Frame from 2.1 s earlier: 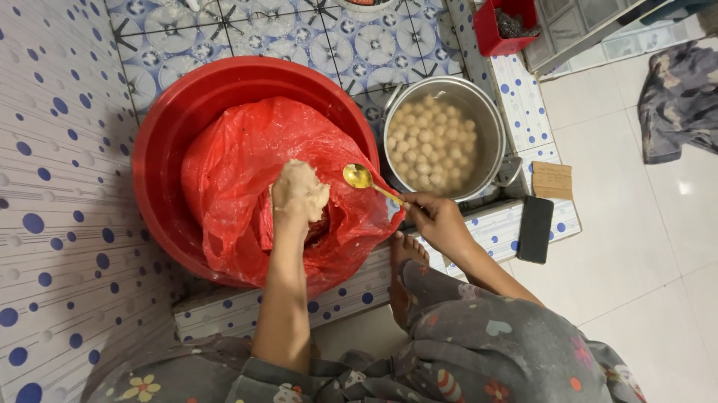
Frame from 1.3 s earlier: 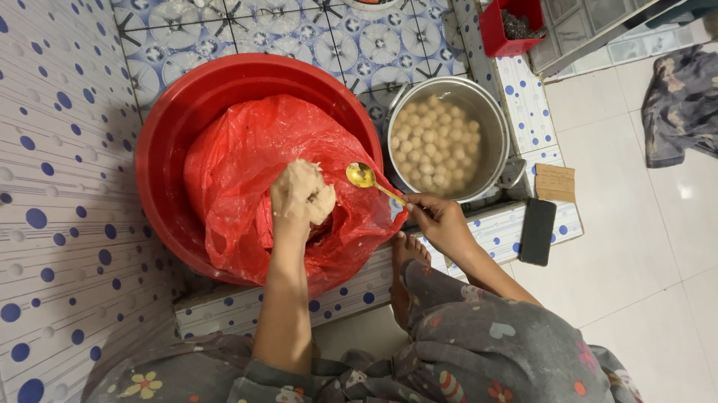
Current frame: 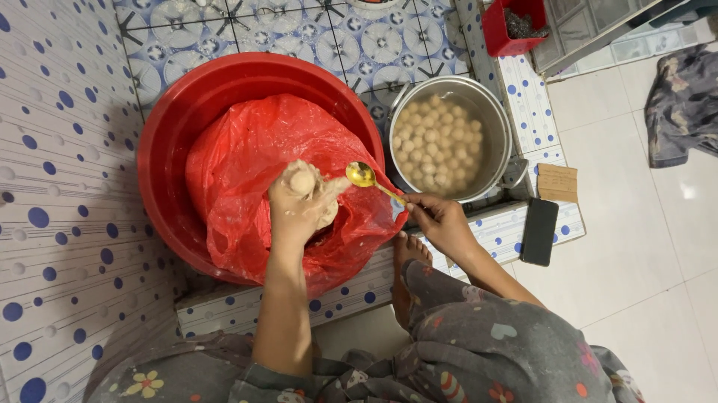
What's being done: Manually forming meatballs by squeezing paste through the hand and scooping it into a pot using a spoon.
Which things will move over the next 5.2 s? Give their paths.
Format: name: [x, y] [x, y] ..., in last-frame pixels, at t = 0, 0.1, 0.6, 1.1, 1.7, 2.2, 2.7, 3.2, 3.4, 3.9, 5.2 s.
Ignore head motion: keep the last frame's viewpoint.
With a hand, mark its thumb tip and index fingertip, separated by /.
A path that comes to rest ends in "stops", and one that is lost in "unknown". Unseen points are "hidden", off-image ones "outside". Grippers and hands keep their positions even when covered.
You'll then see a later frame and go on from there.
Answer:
gold spoon: [376, 184] [377, 180] [348, 169] [343, 191] [463, 158] [441, 153] [371, 205] [378, 211] [376, 208] [372, 207] [371, 204]
lump of meat paste: [311, 193] [310, 191] [316, 197] [311, 196] [313, 199] [316, 198] [328, 174] [306, 190] [312, 190] [325, 190] [313, 187]
meatball: hidden hidden [312, 185] [321, 189] [452, 143] hidden hidden hidden hidden hidden hidden
left hand: [336, 182]/[319, 182] [324, 179]/[319, 177] [345, 190]/[326, 180] [328, 191]/[324, 186] [325, 190]/[322, 189] [335, 181]/[321, 191] [367, 184]/[355, 174] [320, 172]/[306, 178] [335, 174]/[317, 180] [346, 175]/[336, 170] [339, 172]/[332, 171]
right hand: [410, 208]/[402, 199] [412, 204]/[403, 196] [403, 195]/[385, 185] [386, 211]/[370, 204] [477, 181]/[474, 172] [458, 180]/[456, 170] [397, 217]/[388, 213] [411, 225]/[400, 217] [408, 224]/[398, 217] stops

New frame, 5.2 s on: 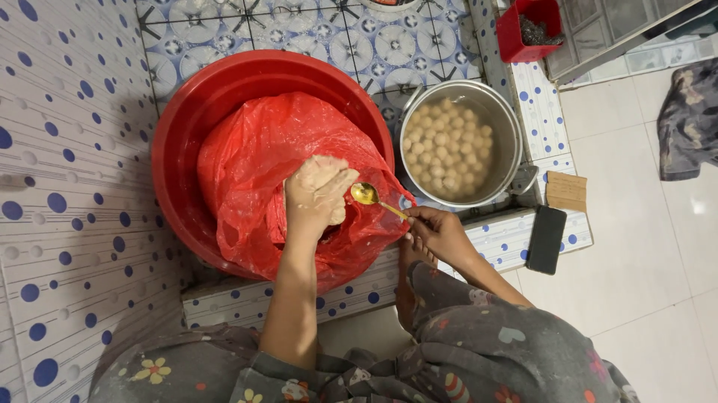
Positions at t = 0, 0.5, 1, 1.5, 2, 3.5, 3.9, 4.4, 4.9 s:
gold spoon: [378, 201] [386, 179] [358, 172] [358, 193] [443, 155] [378, 213] stops
lump of meat paste: [322, 182] [324, 191] [327, 197] [322, 196] [321, 193] [321, 185] [327, 184] stops
meatball: hidden hidden [323, 184] [340, 188] [431, 146] hidden hidden hidden hidden
left hand: [349, 168]/[342, 167] [336, 167]/[336, 178] [357, 186]/[341, 185] [343, 195]/[336, 183] [343, 188]/[338, 189] [344, 173]/[330, 175] [345, 169]/[338, 172] [360, 178]/[344, 182] [353, 181]/[346, 180]
right hand: [410, 224]/[401, 217] [420, 203]/[412, 195] [408, 201]/[392, 190] [398, 214]/[387, 207] [457, 181]/[453, 175] [413, 228]/[403, 225] stops

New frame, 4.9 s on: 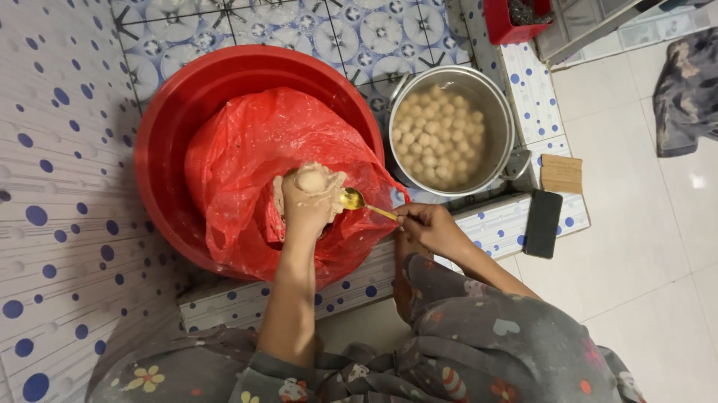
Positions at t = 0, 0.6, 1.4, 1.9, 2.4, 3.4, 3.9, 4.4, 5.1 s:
gold spoon: [366, 206] [365, 208] [358, 164] [342, 184] [394, 183] [374, 206] [374, 203] [363, 222] [367, 216]
lump of meat paste: [315, 186] [311, 182] [313, 188] [320, 197] [304, 191] [327, 192] [327, 179] [301, 187] [310, 185]
meatball: hidden hidden [313, 182] [314, 181] [377, 170] hidden hidden hidden hidden
left hand: [338, 178]/[331, 178] [343, 175]/[329, 169] [344, 178]/[326, 173] [339, 183]/[331, 183] [326, 182]/[319, 185] [340, 173]/[327, 175] [363, 176]/[352, 173] [316, 173]/[301, 174] [328, 166]/[317, 165]
right hand: [402, 221]/[393, 219] [403, 221]/[394, 220] [410, 193]/[395, 180] [388, 205]/[370, 194] [426, 204]/[416, 197] [413, 219]/[403, 213] [405, 211]/[395, 208] [400, 234]/[389, 230] [403, 230]/[394, 226]

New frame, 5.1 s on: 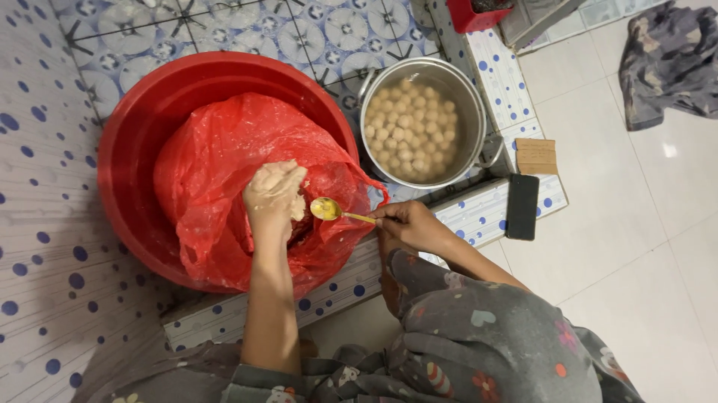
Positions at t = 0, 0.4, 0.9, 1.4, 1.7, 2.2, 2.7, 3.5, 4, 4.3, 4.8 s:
gold spoon: [342, 214] [345, 213] [340, 215] [352, 188] [324, 169] [306, 193] [382, 150] [350, 174] [329, 214] [324, 218] [326, 180]
lump of meat paste: [282, 188] [282, 190] [276, 194] [270, 196] [276, 198] [285, 201] [283, 195] [292, 199] [288, 207] stops
meatball: hidden hidden hidden hidden [276, 192] [285, 190] [362, 137] hidden hidden hidden hidden
left hand: [298, 168]/[287, 167] [307, 174]/[288, 190] [298, 183]/[286, 183] [289, 180]/[281, 169] [308, 185]/[294, 177] [303, 190]/[296, 196] [305, 193]/[300, 194] [302, 178]/[278, 197] [281, 178]/[268, 191] [280, 177]/[274, 189] [254, 175]/[275, 189]
right hand: [380, 225]/[371, 222] [382, 222]/[372, 220] [377, 228]/[367, 225] [388, 208]/[380, 204] [373, 196]/[356, 186] [356, 213]/[337, 203] [407, 171]/[401, 175] [382, 195]/[377, 195] [362, 227]/[351, 224] [358, 231]/[347, 228] [371, 205]/[356, 192]

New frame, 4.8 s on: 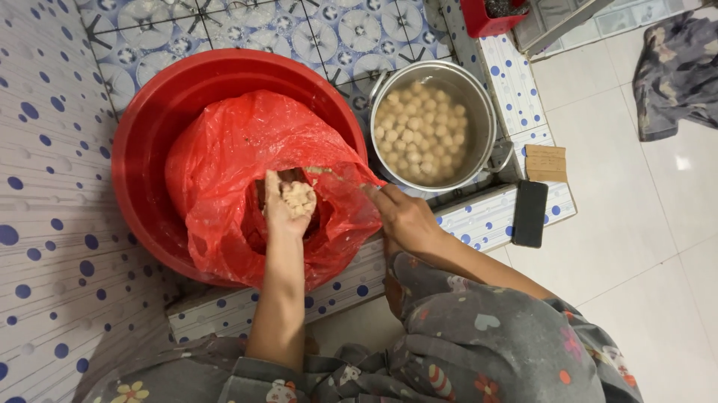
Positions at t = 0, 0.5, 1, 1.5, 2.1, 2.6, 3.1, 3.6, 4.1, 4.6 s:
gold spoon: [334, 176] [327, 201] [367, 168] [366, 171] [366, 172] [365, 171] [366, 172] [368, 166] [337, 164] [332, 190]
lump of meat paste: [296, 199] [304, 192] [266, 180] [289, 180] [299, 180] [296, 185] [302, 180] [302, 185] [305, 186] [303, 195]
left hand: [263, 169]/[283, 183] [290, 170]/[299, 175] [278, 153]/[268, 155] [274, 158]/[293, 177] [333, 173]/[319, 174] [336, 177]/[316, 178] [333, 176]/[321, 168] [340, 180]/[316, 180] [341, 183]/[323, 177] [327, 192]/[315, 186]
right hand: [378, 203]/[365, 189] [374, 216]/[353, 203] [401, 193]/[391, 181] [399, 197]/[389, 186] [398, 197]/[389, 188] [397, 196]/[389, 186] [397, 197]/[389, 187] [400, 192]/[391, 182] [394, 190]/[375, 180] [377, 207]/[361, 203]

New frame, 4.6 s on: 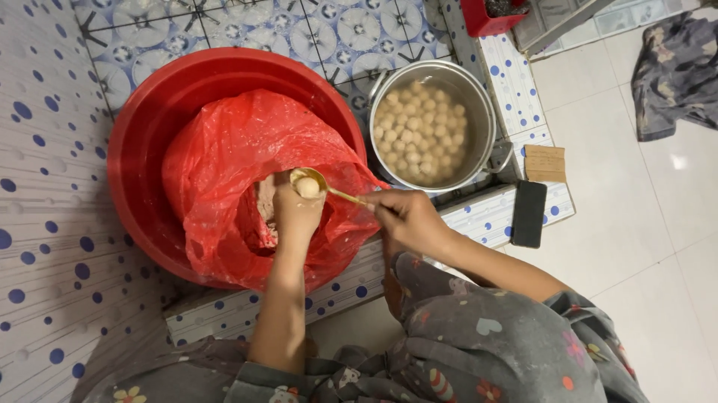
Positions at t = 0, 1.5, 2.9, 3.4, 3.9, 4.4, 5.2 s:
gold spoon: [330, 190] [448, 142] [449, 107] [395, 128] [323, 194] [316, 195] [320, 188]
lump of meat paste: [301, 195] [289, 189] [285, 187] [296, 199] [280, 202] [280, 201] [290, 188]
left hand: [325, 192]/[312, 186] [315, 185]/[302, 185] [313, 173]/[299, 186] [302, 173]/[287, 188] [263, 164]/[264, 203] [258, 162]/[265, 200] [264, 161]/[287, 157]
right hand: [375, 207]/[360, 203] [463, 165]/[459, 158] [468, 141]/[466, 122] [429, 156]/[422, 146] [356, 209]/[344, 202] [346, 214]/[336, 205] [356, 213]/[332, 196]

